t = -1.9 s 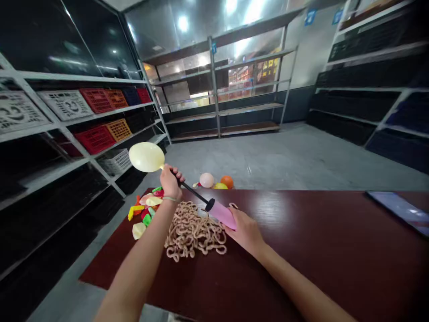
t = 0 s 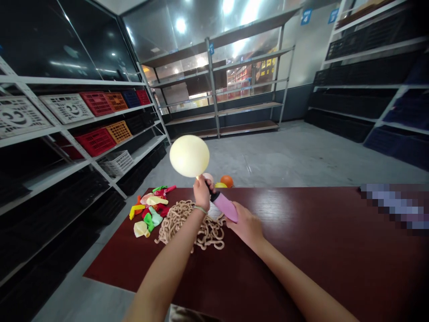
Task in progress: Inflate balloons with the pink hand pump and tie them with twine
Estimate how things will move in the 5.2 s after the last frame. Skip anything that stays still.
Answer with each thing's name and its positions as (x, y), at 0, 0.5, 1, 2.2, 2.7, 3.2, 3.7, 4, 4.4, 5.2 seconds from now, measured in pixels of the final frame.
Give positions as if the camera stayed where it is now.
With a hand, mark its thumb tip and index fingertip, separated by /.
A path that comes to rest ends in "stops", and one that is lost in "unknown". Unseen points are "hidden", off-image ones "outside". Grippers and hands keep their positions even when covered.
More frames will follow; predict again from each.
pink hand pump: (224, 205) (224, 204) (216, 209) stops
pale yellow balloon: (189, 156) (182, 160) (143, 166) (180, 171) (144, 173) (156, 159) (172, 173) (137, 155) (170, 192) (168, 171)
left hand: (205, 173)/(206, 181) (200, 173)/(201, 179) (171, 169)/(171, 174) (198, 184)/(200, 190) (176, 175)/(179, 181) (183, 169)/(186, 177) (197, 185)/(199, 191) (172, 166)/(174, 172) (195, 184)/(199, 191) (191, 183)/(196, 189)
right hand: (231, 217)/(232, 204) (231, 217)/(232, 203) (225, 220)/(224, 208) (232, 218)/(230, 204) (228, 220)/(226, 207) (226, 220)/(225, 207) (230, 219)/(228, 206) (225, 220)/(223, 207) (231, 218)/(230, 203) (231, 217)/(230, 203)

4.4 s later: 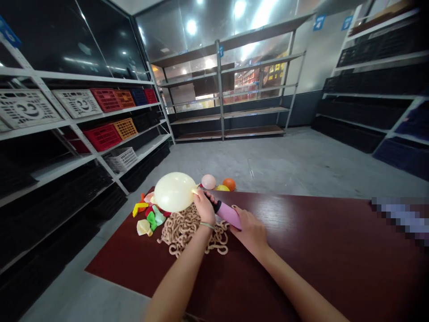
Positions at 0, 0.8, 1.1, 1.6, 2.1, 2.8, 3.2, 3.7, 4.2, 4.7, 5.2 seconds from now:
pink hand pump: (226, 212) (223, 212) (217, 217) (221, 210) (203, 224) stops
pale yellow balloon: (176, 191) (175, 170) (173, 167) (145, 176) (132, 199) (154, 181) (178, 171) (195, 175) (218, 176) (222, 172) (221, 184)
left hand: (201, 185)/(204, 193) (197, 183)/(201, 190) (194, 183)/(200, 190) (168, 190)/(174, 196) (162, 193)/(170, 200) (179, 195)/(185, 204) (187, 196)/(191, 207) (201, 205)/(200, 217) (198, 199)/(200, 213) (201, 203)/(204, 206) (201, 202)/(203, 206)
right hand: (235, 222)/(234, 207) (234, 221)/(234, 207) (232, 221)/(233, 207) (238, 216)/(242, 201) (229, 229)/(227, 213) (228, 228)/(226, 211) (229, 227)/(226, 211) (212, 209)/(190, 203) (211, 200)/(197, 197) (216, 202)/(199, 195) (223, 228)/(210, 224)

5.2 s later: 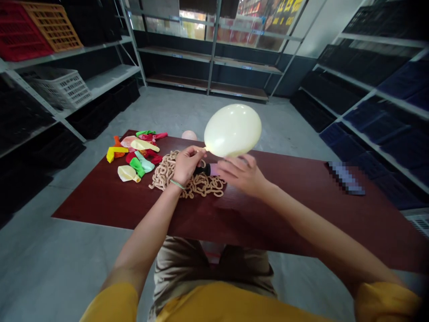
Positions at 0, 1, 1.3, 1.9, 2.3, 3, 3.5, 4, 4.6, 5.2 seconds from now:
pale yellow balloon: (233, 131) (224, 141) (230, 142) (216, 143) (211, 132) (193, 113) (206, 126) (195, 134) (203, 138) (210, 141)
piece of tan twine: hidden (225, 146) (226, 106) (195, 134) (195, 134) (191, 143) (198, 139) (202, 138) (206, 134) (202, 135)
left hand: (206, 149)/(206, 154) (205, 149)/(204, 154) (205, 150)/(205, 155) (197, 147)/(196, 148) (186, 142)/(188, 145) (183, 140)/(184, 143) (186, 142)/(187, 143) (187, 139)/(189, 143) (194, 142)/(195, 140) (204, 147)/(204, 151)
right hand: (226, 175)/(212, 172) (230, 126)/(231, 128) (233, 68)/(239, 66) (194, 118)/(194, 119) (203, 127)/(204, 129) (197, 143)/(198, 143) (213, 136)/(213, 135) (214, 131)/(218, 133) unknown

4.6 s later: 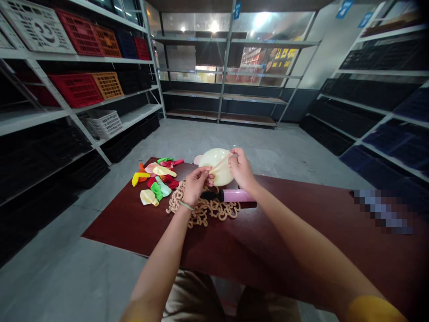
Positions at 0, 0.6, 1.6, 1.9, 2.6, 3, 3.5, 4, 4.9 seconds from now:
pale yellow balloon: (217, 166) (224, 169) (226, 169) (228, 172) (220, 170) (224, 163) (232, 166) (231, 166) (228, 165)
piece of tan twine: (221, 163) (216, 164) (207, 175) (204, 172) (214, 174) (221, 174) (226, 183) stops
left hand: (209, 170)/(210, 168) (219, 175)/(218, 178) (217, 178)/(213, 185) (212, 172)/(215, 180) (212, 171)/(216, 178) (220, 175)/(218, 180) (230, 189)/(226, 192) (229, 189)/(224, 192) (227, 187)/(227, 188)

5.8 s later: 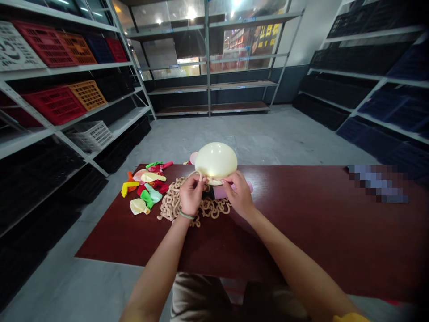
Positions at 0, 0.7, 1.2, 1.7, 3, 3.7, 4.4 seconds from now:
pink hand pump: (221, 191) (221, 191) (221, 191) (219, 193) (225, 187) (234, 181) (234, 182)
pale yellow balloon: (216, 161) (221, 145) (220, 141) hidden hidden hidden hidden
cream yellow balloon: (139, 207) (139, 207) (139, 207) (139, 207) (173, 173) (189, 167) (193, 172)
piece of tan twine: (212, 182) (205, 158) hidden hidden hidden hidden hidden
left hand: (205, 178)/(205, 182) (211, 161)/(210, 162) (216, 158)/(211, 151) (180, 179)/(182, 176) (168, 169)/(174, 170) (194, 174)/(192, 166) (192, 173)/(191, 181)
right hand: (225, 180)/(225, 184) (239, 184)/(235, 181) (235, 189)/(231, 187) (227, 198)/(223, 185) (229, 195)/(232, 180) (237, 190)/(241, 176) (237, 191)/(240, 177)

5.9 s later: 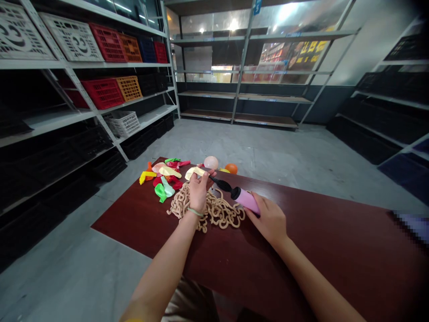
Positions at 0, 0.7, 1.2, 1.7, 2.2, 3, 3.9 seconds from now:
pink hand pump: (243, 198) (244, 198) (241, 197) (260, 194) (255, 194) (249, 193) (248, 193)
cream yellow balloon: (194, 173) (201, 175) (208, 176) (233, 160) (215, 86) (191, 105) (208, 139)
left hand: (207, 172)/(201, 166) (216, 176)/(208, 167) (216, 176)/(220, 176) (253, 158)/(254, 163) (223, 108)/(225, 122) (209, 122)/(211, 133) (224, 153)/(227, 163)
right hand: (247, 207)/(252, 193) (247, 206)/(252, 193) (245, 207)/(250, 192) (252, 202)/(260, 189) (251, 206)/(255, 194) (247, 205)/(250, 192) (252, 204)/(255, 192)

